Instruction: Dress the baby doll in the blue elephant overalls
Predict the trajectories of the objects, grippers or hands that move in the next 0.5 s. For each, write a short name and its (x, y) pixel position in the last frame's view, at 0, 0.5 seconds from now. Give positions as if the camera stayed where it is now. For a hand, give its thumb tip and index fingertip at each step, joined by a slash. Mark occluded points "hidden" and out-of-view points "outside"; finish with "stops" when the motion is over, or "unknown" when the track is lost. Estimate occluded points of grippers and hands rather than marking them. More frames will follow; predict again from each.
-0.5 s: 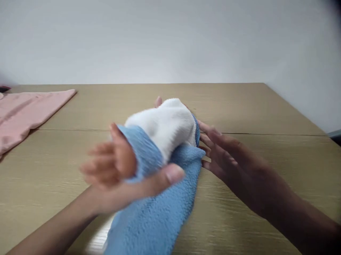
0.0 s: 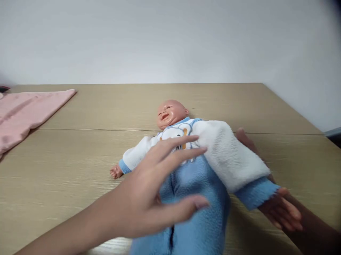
baby doll in white top: (184, 150) (190, 158)
left hand: (205, 204)/(209, 152) (151, 146)/(151, 141)
right hand: (241, 133)/(197, 128) (233, 141)/(218, 142)

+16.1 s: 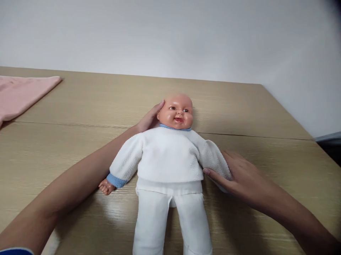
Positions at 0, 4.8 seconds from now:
left hand: (165, 98)/(178, 105) outside
right hand: (206, 168)/(206, 160) outside

